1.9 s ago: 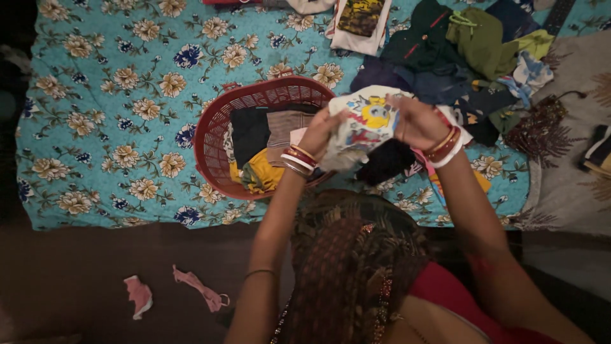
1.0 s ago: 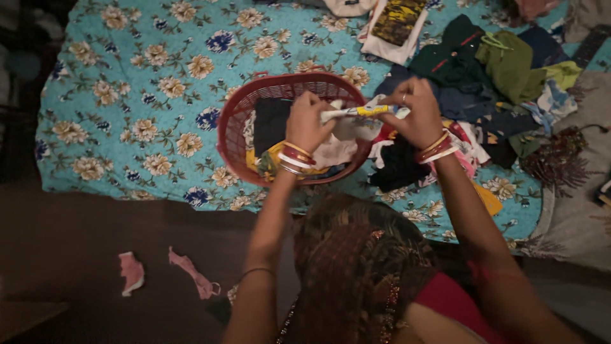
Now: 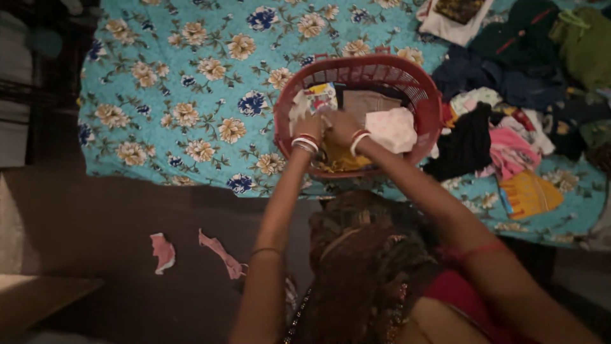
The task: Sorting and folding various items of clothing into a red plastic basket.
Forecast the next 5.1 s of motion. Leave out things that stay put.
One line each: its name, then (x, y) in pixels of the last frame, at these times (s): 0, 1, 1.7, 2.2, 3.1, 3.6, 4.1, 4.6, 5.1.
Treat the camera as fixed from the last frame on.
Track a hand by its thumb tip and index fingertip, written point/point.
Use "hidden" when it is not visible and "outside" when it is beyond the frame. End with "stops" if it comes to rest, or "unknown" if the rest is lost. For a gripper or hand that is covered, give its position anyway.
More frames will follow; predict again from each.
white cartoon-print baby garment: (314, 105) (313, 126) stops
small black garment: (463, 143) (441, 144) (571, 168) (557, 159) (597, 155) (532, 163) (496, 155) (392, 134) (361, 167)
left hand: (318, 120)/(314, 109) (415, 143)/(419, 136) (503, 158)/(505, 122) (465, 133)/(456, 118) (488, 120)/(477, 109) (454, 120)/(455, 96) (424, 142)/(403, 95) (347, 138)/(344, 118) (337, 166)/(334, 165)
right hand: (326, 124)/(325, 113) (442, 159)/(458, 152) (489, 155)/(497, 132) (514, 154)/(523, 133) (492, 157)/(499, 147) (483, 146)/(479, 138) (473, 140)/(480, 105) (399, 129)/(389, 118) (368, 162)/(357, 159)

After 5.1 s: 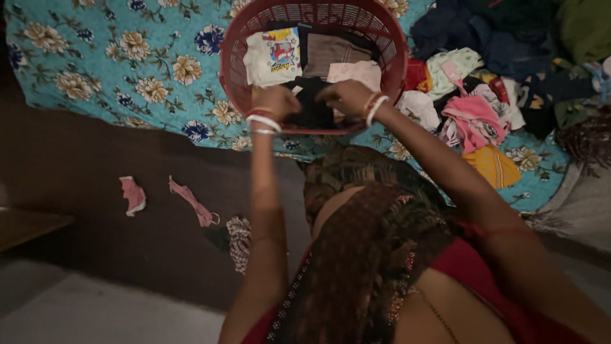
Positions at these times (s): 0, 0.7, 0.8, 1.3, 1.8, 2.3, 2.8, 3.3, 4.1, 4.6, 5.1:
small black garment: (310, 103) (292, 108) (318, 102) stops
red cap with yellow trim: (416, 75) (416, 75) (416, 75) (411, 71) (452, 67) (479, 66) (479, 60) (472, 59) (369, 21) (359, 98) (350, 105)
left hand: (295, 108)/(292, 107) (328, 97)/(322, 96) (354, 94)/(346, 87) (397, 90)/(398, 82) (423, 83)/(418, 62) (414, 49)/(418, 42) (411, 40)/(424, 28) (411, 73)/(392, 5) (327, 42)/(339, 24) (334, 96)/(329, 97) (335, 92)/(336, 79)
right hand: (328, 105)/(317, 102) (357, 93)/(350, 82) (416, 64)/(403, 61) (407, 84)/(410, 79) (445, 75)/(451, 69) (484, 83)/(502, 73) (448, 78)/(475, 30) (465, 55)/(464, 21) (381, 42)/(377, 26) (367, 84)/(371, 83) (344, 91)/(342, 76)

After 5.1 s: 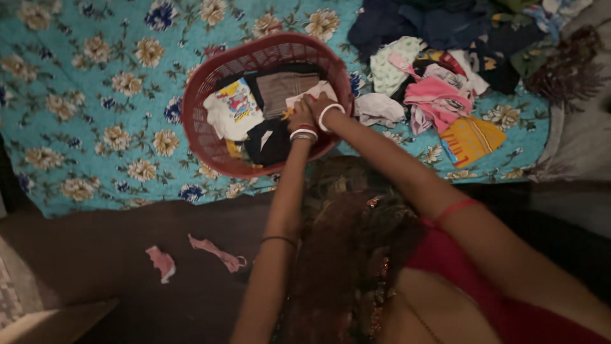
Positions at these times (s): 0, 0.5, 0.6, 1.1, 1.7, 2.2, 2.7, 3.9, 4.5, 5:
white and pink leaf-print cap: (444, 78) (444, 78) (450, 78) (439, 48) (402, 39) (380, 71) (392, 56) (395, 73) (413, 33) (399, 87)
left hand: (306, 111)/(302, 99) (311, 112)/(296, 93) (317, 104)/(305, 87) (352, 92)/(351, 73) (383, 87)/(368, 51) (366, 74)/(352, 43) (367, 83)/(370, 74) (370, 53)/(367, 31) (370, 51)/(366, 42) (365, 82)/(383, 66)
right hand: (311, 109)/(305, 96) (367, 78)/(360, 69) (413, 57)/(413, 52) (454, 38)/(456, 31) (446, 17)/(450, 1) (386, 77)/(397, 59) (426, 50)/(413, 46) (423, 76)/(405, 62) (440, 9)/outside (432, 41)/(426, 22)

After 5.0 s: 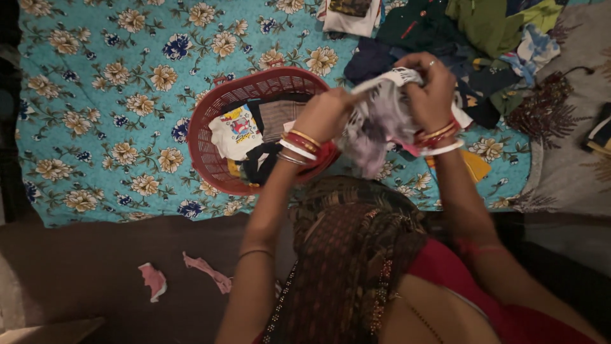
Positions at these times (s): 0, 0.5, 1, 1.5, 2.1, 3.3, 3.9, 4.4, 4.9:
white and pink leaf-print cap: (379, 117) (351, 101) (356, 113) (333, 109) (298, 118) (305, 121) (302, 114) stops
pale green dotted garment: (383, 93) (383, 93) (383, 93) (383, 93) (383, 93) (383, 93) (381, 93) (382, 81) (392, 106)
left hand: (350, 111)/(366, 98) (346, 101)/(348, 72) (328, 99)/(341, 88) (323, 119)/(305, 96) (283, 137)/(279, 125) (314, 135)/(307, 116) (309, 132)/(280, 110) (327, 122)/(318, 105) (371, 118)/(371, 98)
right hand: (409, 79)/(403, 63) (370, 108)/(381, 87) (377, 80)/(364, 81) (356, 108)/(355, 86) (316, 111)/(316, 108) (309, 145)/(309, 117) (372, 113)/(370, 106) (393, 92)/(394, 89) (402, 103)/(400, 71)

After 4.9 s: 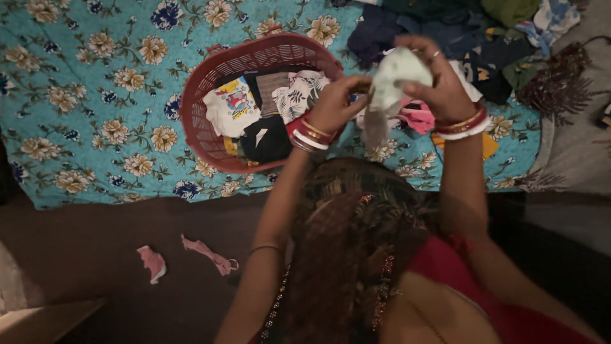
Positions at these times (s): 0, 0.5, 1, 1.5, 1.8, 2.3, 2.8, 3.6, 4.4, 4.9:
pale green dotted garment: (394, 88) (372, 82) (384, 84) (371, 72) (358, 83) (347, 77) (337, 80) (358, 74) (388, 45) (366, 96)
left hand: (373, 101)/(373, 79) (322, 92)/(330, 91) (389, 101)/(364, 61) (365, 90)/(353, 53) (331, 79)/(343, 82) (299, 65)/(315, 56) (315, 74)/(302, 52) (283, 70)/(262, 32) (370, 47)/(357, 36) (316, 56)/(343, 18)
right hand: (406, 85)/(405, 49) (414, 62)/(418, 47) (387, 65)/(391, 41) (361, 102)/(381, 55) (380, 80)/(392, 42) (413, 54)/(418, 36) (379, 75)/(388, 56) (455, 51)/(465, 40) (397, 59)/(401, 36) (372, 77)/(384, 46)

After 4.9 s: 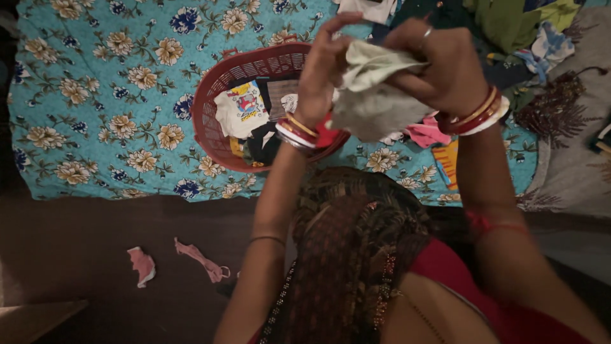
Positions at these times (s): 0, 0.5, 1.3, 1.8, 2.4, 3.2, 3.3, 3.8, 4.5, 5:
pale green dotted garment: (374, 91) (380, 94) (276, 77) (285, 91) (291, 95) (294, 94) (294, 95) (293, 91) (286, 86) (281, 81)
left hand: (329, 49)/(356, 17) (351, 145)/(362, 119) (231, 100)/(222, 89) (305, 110)/(280, 76) (307, 125)/(282, 87) (306, 125)/(280, 87) (305, 125)/(280, 88) (305, 124)/(283, 96) (291, 98)/(289, 90) (308, 106)/(283, 82)
right hand: (381, 73)/(393, 44) (388, 26)/(402, 1) (297, 76)/(293, 69) (294, 101)/(285, 75) (294, 108)/(292, 83) (290, 107)/(290, 82) (290, 107)/(289, 82) (290, 106)/(291, 84) (296, 83)/(303, 67) (291, 76)/(290, 59)

